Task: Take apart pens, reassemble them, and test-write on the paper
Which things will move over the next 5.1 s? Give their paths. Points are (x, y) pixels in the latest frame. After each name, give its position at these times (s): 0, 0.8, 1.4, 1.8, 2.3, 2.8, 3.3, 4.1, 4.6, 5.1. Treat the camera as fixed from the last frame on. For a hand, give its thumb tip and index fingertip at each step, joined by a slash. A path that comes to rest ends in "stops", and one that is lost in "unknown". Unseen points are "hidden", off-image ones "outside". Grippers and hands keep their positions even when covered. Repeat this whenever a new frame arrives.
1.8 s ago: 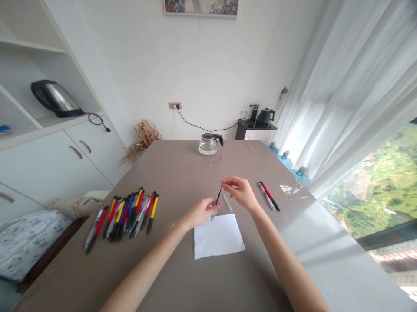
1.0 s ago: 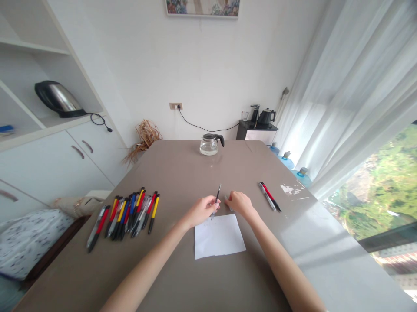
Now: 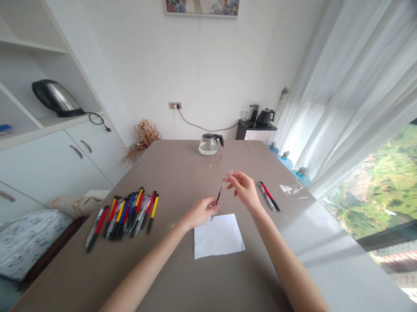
clear grey pen with black refill: (216, 203) (214, 203) (215, 204) (215, 203) (215, 202) (216, 207) (216, 206) (214, 201) (201, 194) (201, 194)
clear pen barrel: (228, 178) (219, 186) (220, 192) (219, 195) (219, 195) (221, 194) (222, 185) (230, 179) (210, 202) (210, 203)
left hand: (219, 206)/(221, 207) (219, 202)/(220, 204) (220, 205)/(219, 207) (220, 207)/(217, 208) (219, 205)/(217, 207) (220, 205)/(223, 201) (220, 204)/(221, 202) (214, 206)/(217, 208) (208, 195)/(209, 196) (206, 194)/(209, 194)
right hand: (232, 177)/(229, 176) (222, 185)/(220, 187) (223, 190)/(222, 192) (223, 190)/(227, 197) (220, 190)/(225, 194) (222, 188)/(218, 185) (222, 188)/(223, 177) (236, 176)/(238, 167) (215, 199)/(214, 197) (214, 207)/(214, 209)

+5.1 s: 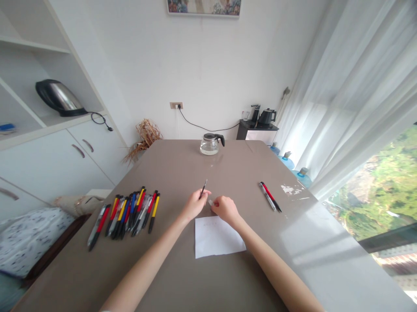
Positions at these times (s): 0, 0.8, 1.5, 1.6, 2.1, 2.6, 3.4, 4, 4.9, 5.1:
clear pen barrel: (211, 203) (215, 192) (221, 186) (220, 186) (215, 188) (214, 190) (213, 192) (213, 196) (211, 196) (210, 198)
left hand: (208, 193)/(211, 194) (211, 192)/(212, 192) (217, 198)/(219, 198) (218, 198)/(219, 197) (215, 195)/(217, 195) (215, 195)/(217, 195) (215, 194)/(217, 195) (215, 194)/(213, 185) stops
right hand: (215, 207)/(216, 209) (219, 189)/(216, 189) (225, 183)/(223, 177) (224, 184)/(223, 177) (215, 209)/(218, 175) (214, 208)/(216, 178) (215, 207)/(213, 183) (218, 204)/(213, 184) (216, 201)/(212, 186) (216, 200)/(210, 188)

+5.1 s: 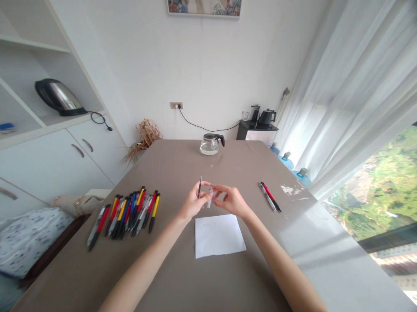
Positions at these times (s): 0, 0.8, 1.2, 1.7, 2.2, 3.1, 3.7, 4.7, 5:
clear grey pen with black refill: (199, 192) (206, 198) (211, 201) (212, 200) (211, 200) (214, 200) stops
clear pen barrel: (210, 198) (223, 183) (227, 181) (224, 185) (219, 189) (223, 194) (224, 195) stops
left hand: (213, 193)/(210, 186) (218, 198)/(216, 195) (220, 200)/(219, 204) (220, 201)/(219, 202) (219, 201)/(217, 198) (218, 201)/(217, 203) stops
right hand: (216, 201)/(210, 188) (230, 180)/(229, 176) (238, 176)/(237, 171) (231, 180)/(229, 175) (227, 184)/(224, 184) (228, 186)/(232, 194) (231, 189)/(232, 195) (229, 191)/(231, 198) (228, 192)/(229, 198)

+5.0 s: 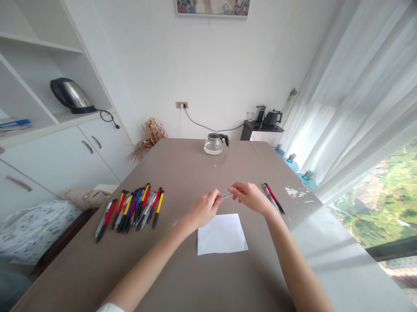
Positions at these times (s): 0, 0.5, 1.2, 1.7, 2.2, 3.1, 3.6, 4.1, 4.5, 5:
clear grey pen with black refill: (220, 198) (221, 198) (220, 193) (222, 192) (219, 197) (264, 199) (269, 201) (266, 193) stops
left hand: (220, 199)/(221, 201) (221, 200)/(220, 198) (217, 194)/(217, 199) (220, 197)/(223, 194) (219, 192)/(217, 191) (218, 195)/(217, 192) (218, 197)/(218, 194) (214, 195)/(214, 195) (182, 189)/(180, 188) (164, 198)/(166, 196)
right hand: (232, 190)/(232, 197) (230, 188)/(234, 201) (227, 189)/(229, 197) (228, 183)/(231, 196) (219, 199)/(218, 194) (262, 202)/(263, 196) (269, 203)/(270, 197) (273, 197)/(272, 194) (268, 191)/(271, 191) (266, 185)/(271, 191)

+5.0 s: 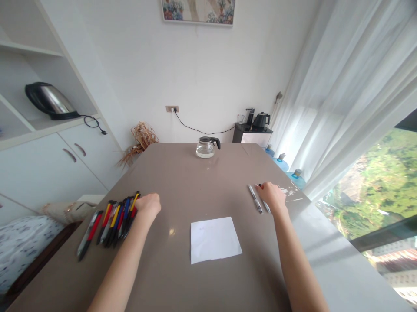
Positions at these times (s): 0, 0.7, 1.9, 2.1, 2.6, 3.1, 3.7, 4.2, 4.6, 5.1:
yellow and black pen: hidden hidden (210, 201) (209, 198) (220, 187) (221, 187) (223, 186) (220, 187) (219, 193) (219, 196)
left hand: (154, 206)/(157, 204) (154, 206)/(156, 204) (205, 205)/(209, 202) (205, 204)/(210, 199) (204, 203)/(205, 195) (203, 196)/(207, 194) (204, 194)/(200, 205) (200, 189)/(197, 204) (203, 197)/(202, 199) (203, 200)/(204, 201)
right hand: (257, 186)/(262, 192) (255, 187)/(260, 192) (216, 194)/(215, 204) (218, 195)/(218, 202) (239, 182)/(238, 189) (232, 180)/(230, 190) (232, 179)/(228, 187) (231, 180)/(227, 187) (228, 188)/(224, 195) (230, 192)/(225, 199)

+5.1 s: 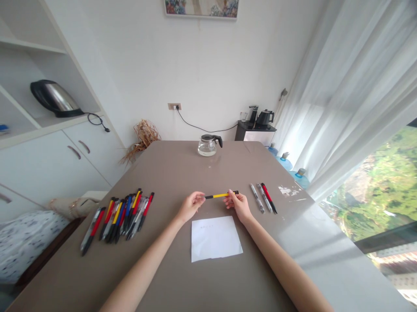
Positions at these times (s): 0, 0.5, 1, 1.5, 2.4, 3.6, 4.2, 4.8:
yellow and black pen: (220, 195) (219, 195) (220, 195) (221, 195) (225, 192) (229, 192) (228, 192) (233, 190)
black pen grip section: (208, 197) (207, 197) (207, 197) (208, 199) (194, 191) (198, 205) stops
left hand: (204, 198)/(204, 199) (201, 197)/(201, 206) (204, 199)/(203, 198) (202, 198)/(202, 207) (189, 190)/(191, 191) (199, 195)/(202, 194) (203, 197)/(205, 196) (197, 194)/(199, 194)
right hand: (232, 192)/(226, 198) (230, 192)/(225, 198) (232, 192)/(226, 197) (233, 191)/(227, 197) (236, 190)/(231, 196) (240, 189)/(233, 195) (238, 189)/(232, 196) (242, 189)/(236, 195)

